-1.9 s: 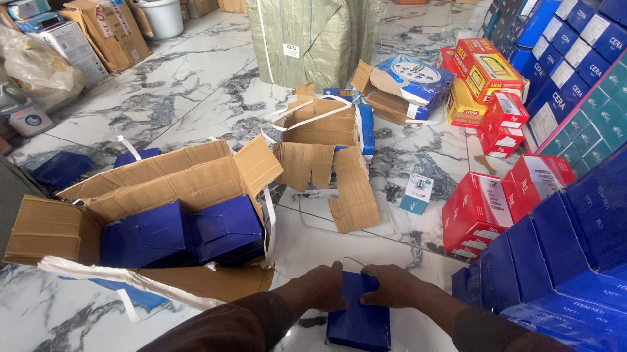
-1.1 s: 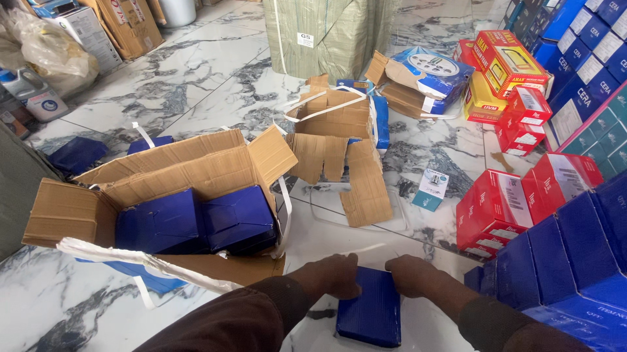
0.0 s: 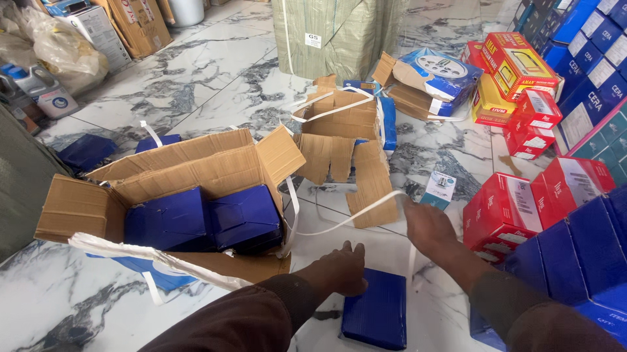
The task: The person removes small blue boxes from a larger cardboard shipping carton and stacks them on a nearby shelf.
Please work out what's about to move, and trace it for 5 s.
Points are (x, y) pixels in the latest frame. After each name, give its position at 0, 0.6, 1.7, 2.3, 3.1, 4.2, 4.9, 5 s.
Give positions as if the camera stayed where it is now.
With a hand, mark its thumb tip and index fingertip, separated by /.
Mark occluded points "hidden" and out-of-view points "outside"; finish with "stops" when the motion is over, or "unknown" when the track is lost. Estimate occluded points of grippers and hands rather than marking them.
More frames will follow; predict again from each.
small blue box: (375, 308) (375, 308) (382, 315) (435, 300) (450, 305) (429, 267) stops
white plastic packing strap: (370, 207) (330, 190) (352, 260) (357, 269) (300, 307) stops
left hand: (365, 283)/(359, 255) (347, 240)/(314, 210) (369, 289)/(370, 297) (410, 288)/(416, 273) (426, 287)/(430, 287) (316, 168)/(318, 163) (259, 193)/(251, 172) (254, 200)/(246, 182)
right hand: (417, 220)/(402, 205) (376, 248)/(360, 241) (376, 339)/(367, 272) (430, 330)/(403, 256) (439, 326)/(425, 255) (307, 175)/(311, 133) (232, 213)/(237, 173) (226, 223)/(237, 179)

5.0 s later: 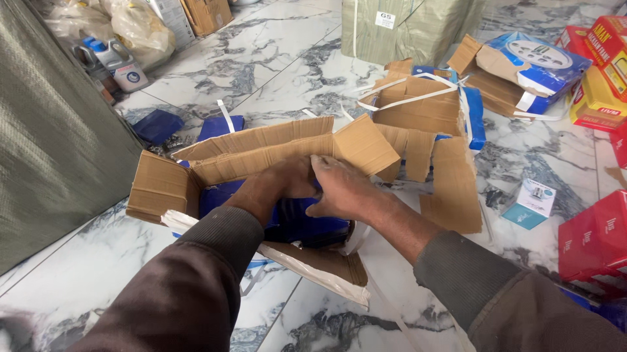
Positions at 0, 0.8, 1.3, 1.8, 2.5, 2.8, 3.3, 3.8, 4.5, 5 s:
small blue box: (306, 217) (307, 230) (320, 229) (326, 238) (325, 246) (331, 255) (385, 251) (476, 257) (592, 271) (552, 268)
left hand: (330, 194)/(320, 172) (326, 217)/(315, 181) (311, 247)/(315, 202) (323, 260)/(322, 207) (332, 239)/(324, 221) (347, 252)/(349, 226) (389, 251)/(385, 213) (499, 254)/(476, 226) (587, 277)/(577, 250) (585, 309)/(551, 247)
right hand: (304, 215)/(314, 169) (335, 235)/(319, 192) (335, 231)/(325, 199) (334, 260)/(334, 207) (334, 255)/(336, 211) (340, 264)/(341, 222) (380, 257)/(382, 214) (485, 264)/(479, 210) (578, 287)/(557, 236) (573, 293)/(550, 228)

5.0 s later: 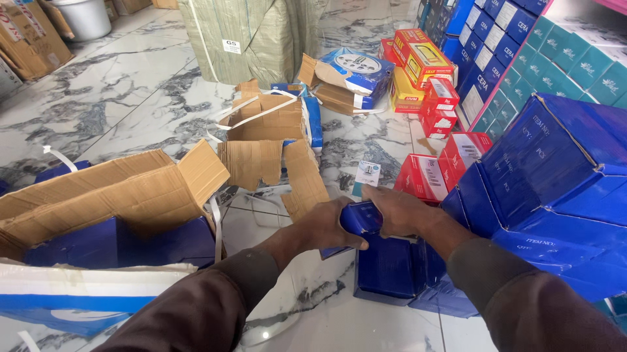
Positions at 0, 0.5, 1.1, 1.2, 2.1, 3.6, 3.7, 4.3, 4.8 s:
small blue box: (357, 223) (367, 227) (388, 253) (390, 256) (390, 252) (380, 252) stops
left hand: (369, 245)/(354, 208) (367, 255)/(349, 221) (378, 289)/(355, 240) (378, 294)/(354, 233) (367, 283)/(359, 245) (360, 252)/(354, 224) (348, 240)/(346, 213) (250, 223)/(256, 208) (193, 238)/(206, 219)
right hand: (383, 236)/(363, 194) (399, 250)/(379, 209) (419, 235)/(405, 219) (411, 227)/(404, 219) (401, 223)/(398, 220) (364, 229)/(360, 215) (353, 228)/(348, 212) (257, 231)/(258, 213) (183, 245)/(206, 243)

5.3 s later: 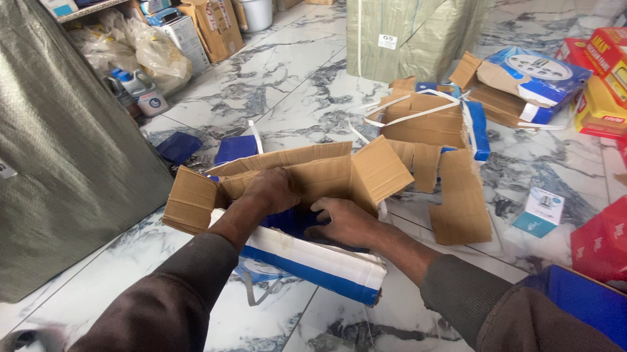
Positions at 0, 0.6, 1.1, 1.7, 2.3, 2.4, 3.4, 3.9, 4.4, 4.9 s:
small blue box: (274, 217) (263, 222) (267, 222) (281, 230) (311, 232) (319, 231) (582, 248) outside (622, 325) (616, 317)
left hand: (298, 199)/(290, 191) (264, 204)/(240, 197) (255, 192)/(255, 195) (278, 221)/(263, 211) (319, 201)/(298, 207) (325, 195)/(310, 209) (584, 197)/(549, 225) outside/(590, 268) outside/(573, 328) (573, 339)/(558, 319)
right hand: (302, 231)/(310, 207) (264, 224)/(291, 207) (283, 226)/(302, 220) (286, 226)/(303, 231) (308, 230)/(326, 220) (316, 228)/(335, 214) (589, 272)/(585, 209) outside outside/(602, 291) (611, 350)/(593, 290)

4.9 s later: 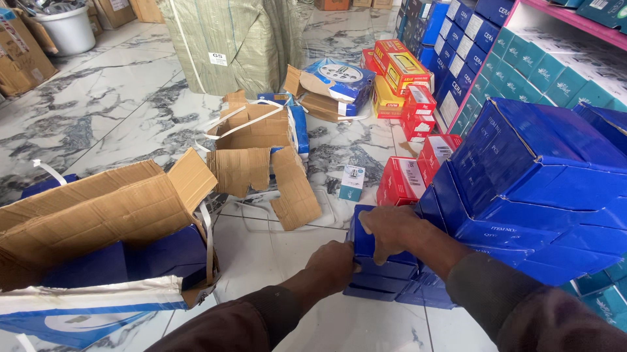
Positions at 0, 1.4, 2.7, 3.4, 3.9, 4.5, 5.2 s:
small blue box: (167, 257) (167, 257) (159, 258) (168, 261) (170, 260) (180, 258) (180, 258)
large open cardboard carton: (103, 244) (103, 244) (103, 244) (116, 261) (117, 261) (127, 258) (127, 258)
left hand: (361, 269)/(356, 258) (262, 226)/(270, 220) (167, 303)/(163, 289) (149, 316)/(158, 291) (152, 307)/(155, 293) (178, 282)/(170, 238) (179, 283)/(171, 239)
right hand: (376, 266)/(365, 229) (273, 233)/(273, 211) (172, 298)/(173, 250) (201, 275)/(191, 242) (200, 273)/(193, 242) (189, 263)/(187, 246) (193, 267)/(179, 232)

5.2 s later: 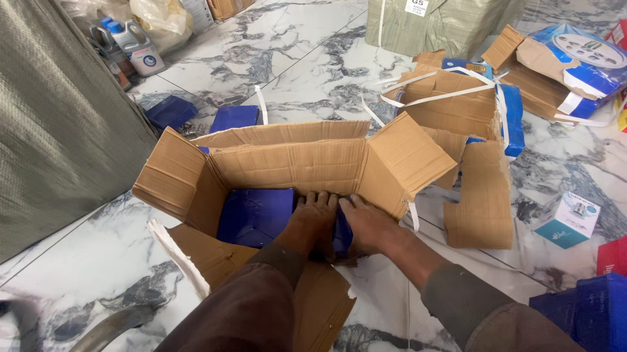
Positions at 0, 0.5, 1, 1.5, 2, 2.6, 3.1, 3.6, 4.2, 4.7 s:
small blue box: (335, 227) (344, 249) (356, 248) (373, 242) (360, 258) (371, 286) (454, 261) outside outside outside
left hand: (331, 254)/(333, 204) (330, 283)/(347, 217) (348, 278)/(357, 214) (381, 275)/(357, 206) (373, 236)/(345, 257) (367, 257)/(361, 269) (460, 277)/(423, 212) outside/(589, 266) outside outside
right hand: (348, 243)/(340, 198) (356, 232)/(367, 233) (348, 226)/(367, 235) (354, 237)/(385, 216) (363, 277)/(371, 248) (407, 261)/(385, 283) (489, 232)/(474, 251) outside outside outside

